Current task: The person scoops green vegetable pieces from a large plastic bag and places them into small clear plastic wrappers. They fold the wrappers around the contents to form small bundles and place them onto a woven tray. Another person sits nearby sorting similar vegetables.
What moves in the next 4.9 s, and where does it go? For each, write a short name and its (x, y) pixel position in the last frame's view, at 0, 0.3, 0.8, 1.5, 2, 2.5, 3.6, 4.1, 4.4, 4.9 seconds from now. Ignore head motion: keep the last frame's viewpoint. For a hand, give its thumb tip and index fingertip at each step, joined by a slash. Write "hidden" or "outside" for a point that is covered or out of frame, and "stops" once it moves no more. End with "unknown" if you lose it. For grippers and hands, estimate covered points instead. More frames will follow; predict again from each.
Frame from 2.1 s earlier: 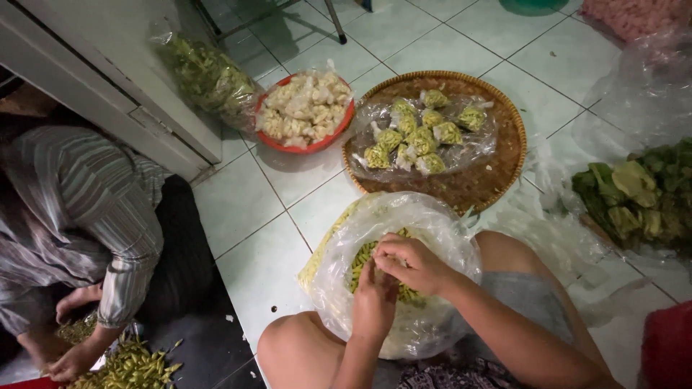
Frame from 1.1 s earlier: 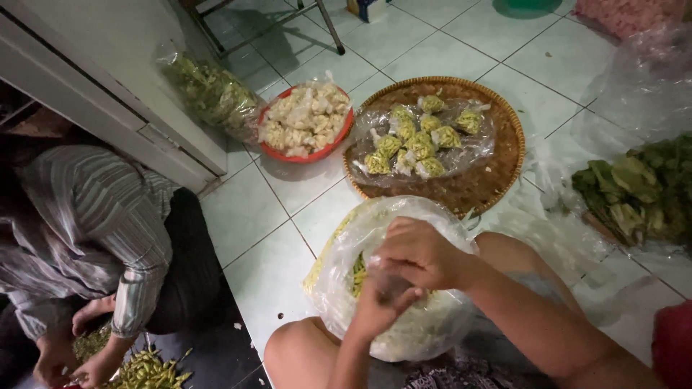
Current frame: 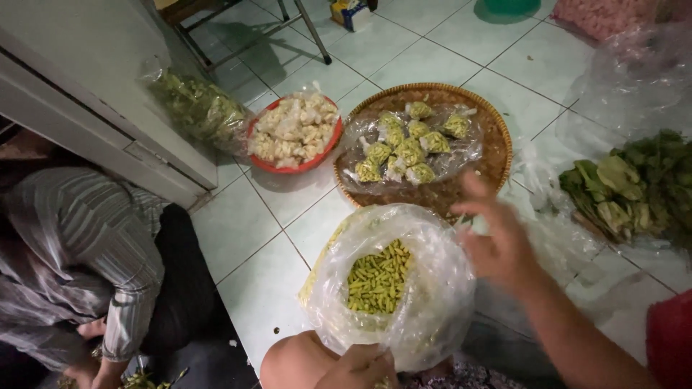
small clear plastic bag of green vegetable pieces: (383, 381) (391, 367) (402, 281) (402, 293) (396, 298) (395, 294) (386, 312) (414, 164) (412, 150) (412, 150)
left hand: (395, 370)/(393, 380) (405, 375)/(399, 370) (383, 293)/(402, 309) (387, 298)/(390, 293) (392, 296)/(394, 289) (388, 289)/(390, 282) (390, 300)/(393, 301) (383, 308)/(378, 307) (378, 313)/(377, 314) (391, 311)/(392, 315)
right hand: (452, 247)/(443, 211) (419, 359)/(427, 354) (400, 327)/(405, 322) (395, 276)/(393, 276) (391, 280)/(389, 276) (393, 285)/(386, 275) (393, 303)/(397, 312) (428, 130)/(429, 144) (496, 188)/(500, 196) (544, 221)/(542, 228)

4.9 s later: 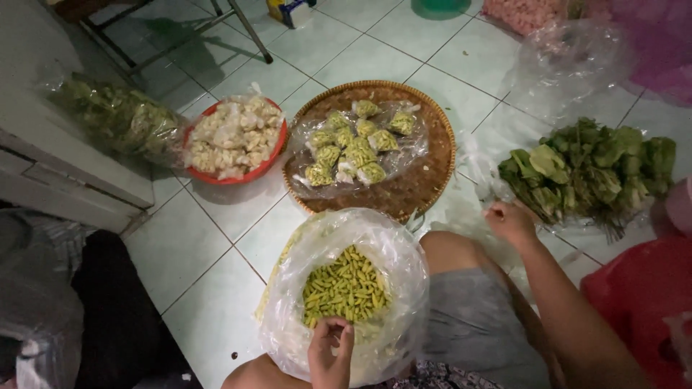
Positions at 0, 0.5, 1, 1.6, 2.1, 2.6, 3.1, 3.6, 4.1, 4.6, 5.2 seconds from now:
small clear plastic wrapper: (489, 199) (508, 193) (370, 303) (360, 299) (317, 321) (324, 359) (390, 218) (363, 259) (355, 279) (358, 302) (353, 311)
left hand: (348, 323)/(349, 326) (363, 326)/(362, 329) (371, 293)/(377, 292) (292, 310)/(297, 306) (271, 330)/(296, 344) (253, 356)/(261, 360) (242, 335)/(288, 356) (364, 309)/(356, 296) (368, 317)/(366, 309) (362, 318)/(357, 321) (348, 315)/(334, 309)
right hand: (487, 212)/(485, 218) (515, 206)/(512, 204) (392, 316)/(403, 311) (422, 272)/(413, 275) (354, 340)/(339, 290) (371, 332)/(367, 339) (415, 223)/(425, 219) (371, 300)/(385, 304) (379, 291)/(395, 294) (380, 292)/(385, 294) (360, 321)/(353, 322)

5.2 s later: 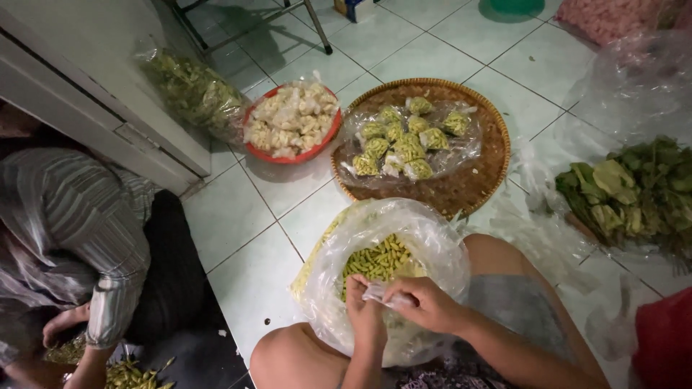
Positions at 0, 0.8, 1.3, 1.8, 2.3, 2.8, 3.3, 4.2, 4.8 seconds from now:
small clear plastic wrapper: (387, 294) (365, 282) (333, 266) (356, 275) (361, 279) (362, 280) (381, 279) (376, 280) (379, 273)
handful of green vegetable pieces: hidden hidden hidden hidden (388, 268) (396, 267) (399, 255) (381, 272) (387, 268)
left hand: (381, 298)/(369, 289) (341, 305)/(362, 291) (322, 306)/(338, 281) (346, 308)/(359, 292) (364, 302)/(366, 295) (370, 301)/(368, 293) (388, 299)/(388, 294) (389, 290)/(385, 289) (387, 287)/(385, 283)
right hand: (393, 304)/(387, 303) (373, 269)/(372, 272) (333, 292)/(344, 302) (369, 264)/(375, 264) (384, 273)/(375, 264) (388, 247)/(382, 261) (398, 231)/(393, 240) (387, 237)/(370, 251) (391, 273)/(383, 264)

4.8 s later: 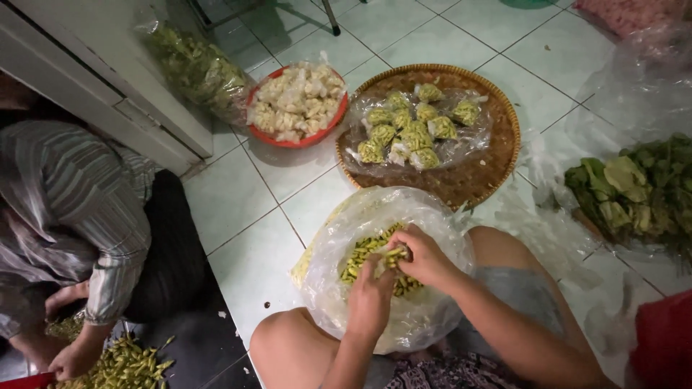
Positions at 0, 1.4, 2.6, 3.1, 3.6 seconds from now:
small clear plastic wrapper: (386, 260) (360, 244) (376, 263) stops
handful of green vegetable pieces: hidden (388, 267) (392, 236) (379, 259) (377, 257)
left hand: (394, 276)/(392, 272) (362, 270)/(366, 262) (383, 270)/(377, 271) (383, 282)/(380, 281) (382, 286)/(381, 286)
right hand: (399, 262)/(390, 252) (380, 268)/(383, 267) (392, 213)/(387, 224) (373, 234)/(370, 238) (380, 233)/(364, 249)

